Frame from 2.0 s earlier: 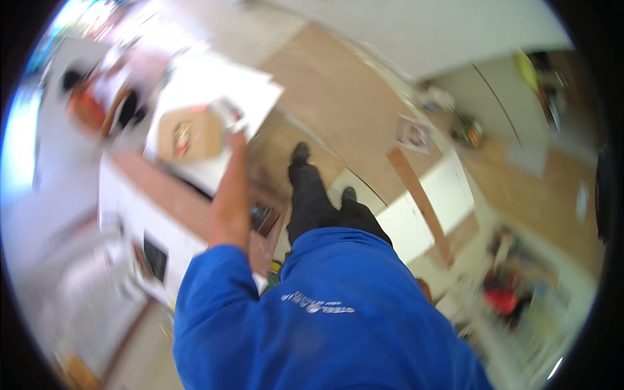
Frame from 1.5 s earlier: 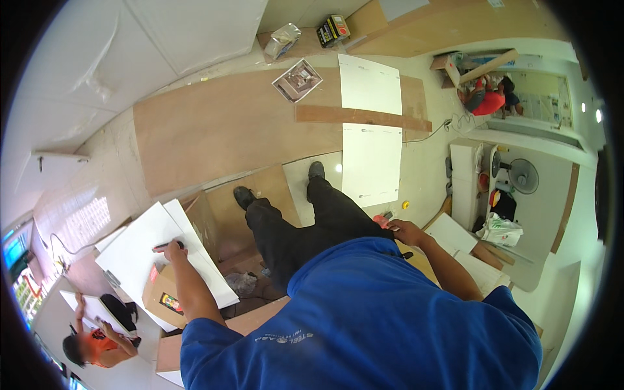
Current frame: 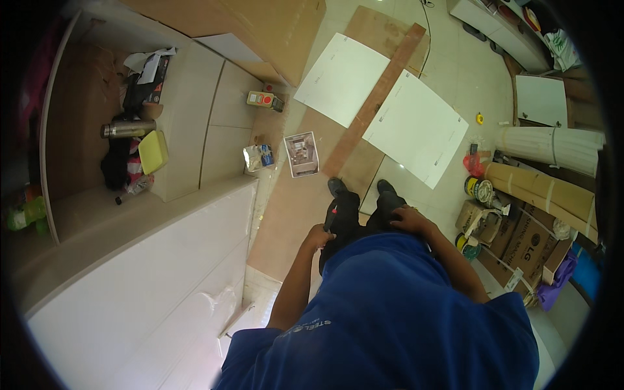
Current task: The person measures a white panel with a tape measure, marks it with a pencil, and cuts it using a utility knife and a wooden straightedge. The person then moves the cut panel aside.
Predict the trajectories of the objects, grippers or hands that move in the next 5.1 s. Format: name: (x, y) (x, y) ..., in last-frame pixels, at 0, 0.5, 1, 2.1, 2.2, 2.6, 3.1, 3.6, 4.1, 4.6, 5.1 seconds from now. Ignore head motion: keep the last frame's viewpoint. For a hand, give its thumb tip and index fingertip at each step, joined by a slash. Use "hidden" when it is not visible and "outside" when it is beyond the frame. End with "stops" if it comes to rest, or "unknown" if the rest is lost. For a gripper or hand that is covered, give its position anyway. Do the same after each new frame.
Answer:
red and black utility knife: (331, 215) (316, 231) (320, 218) (349, 128) (349, 128) (357, 103) (371, 112) (373, 114) (358, 98) (364, 91) (363, 89)
long wooden straightedge: (376, 96) (376, 96) (376, 96) (376, 105) (377, 105) (381, 97) (378, 109) (379, 110) (382, 98) stops
left hand: (335, 237)/(328, 237) (319, 247)/(318, 246) (324, 234)/(319, 233) (352, 139)/(345, 135) (352, 139)/(345, 135) (361, 112)/(355, 113) (373, 123)/(369, 119) (374, 125)/(370, 120) (356, 96)/(365, 100) (366, 98)/(365, 93) (362, 94)/(363, 94)
right hand: (393, 223)/(393, 214) (403, 252)/(402, 252) (406, 235)/(406, 239) (385, 99)/(392, 83) (383, 101)/(390, 83) (380, 104)/(390, 83) (383, 107)/(391, 85) (386, 109)/(392, 89) (382, 106)/(390, 86) (381, 99)/(388, 86) (386, 80)/(393, 75)

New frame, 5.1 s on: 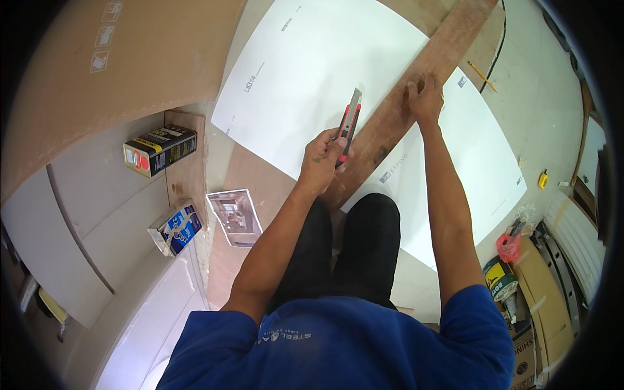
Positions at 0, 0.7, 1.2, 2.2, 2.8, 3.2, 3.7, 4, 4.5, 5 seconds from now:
red and black utility knife: (347, 129) (382, 89) (421, 46) (424, 45) (388, 94) (355, 137) (325, 176) (320, 183) (307, 197) (306, 197)
left hand: (344, 139)/(348, 133) (381, 100)/(383, 89) (417, 62)/(413, 43) (423, 60)/(418, 47) (381, 115)/(381, 93) (346, 161)/(348, 134) (314, 197)/(319, 175) (309, 203)/(314, 183) (296, 213)/(303, 196) (294, 213)/(301, 197)
right hand: (412, 83)/(427, 73) (421, 72)/(434, 64) (419, 74)/(432, 66) (410, 74)/(431, 65) (421, 71)/(433, 62) (421, 67)/(432, 60) (424, 64)/(438, 59) stops

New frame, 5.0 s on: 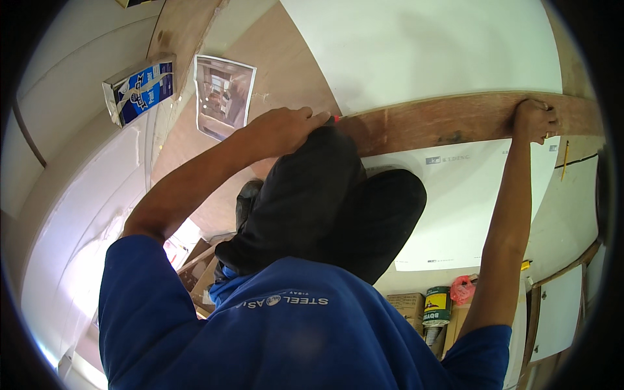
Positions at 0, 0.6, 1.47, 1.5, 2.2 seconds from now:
red and black utility knife: (331, 120) (312, 125) (555, 91) stops
left hand: (305, 131)/(325, 115) (290, 141)/(308, 119) (543, 94)/(548, 80) (544, 95)/(549, 81) (538, 97)/(544, 88)

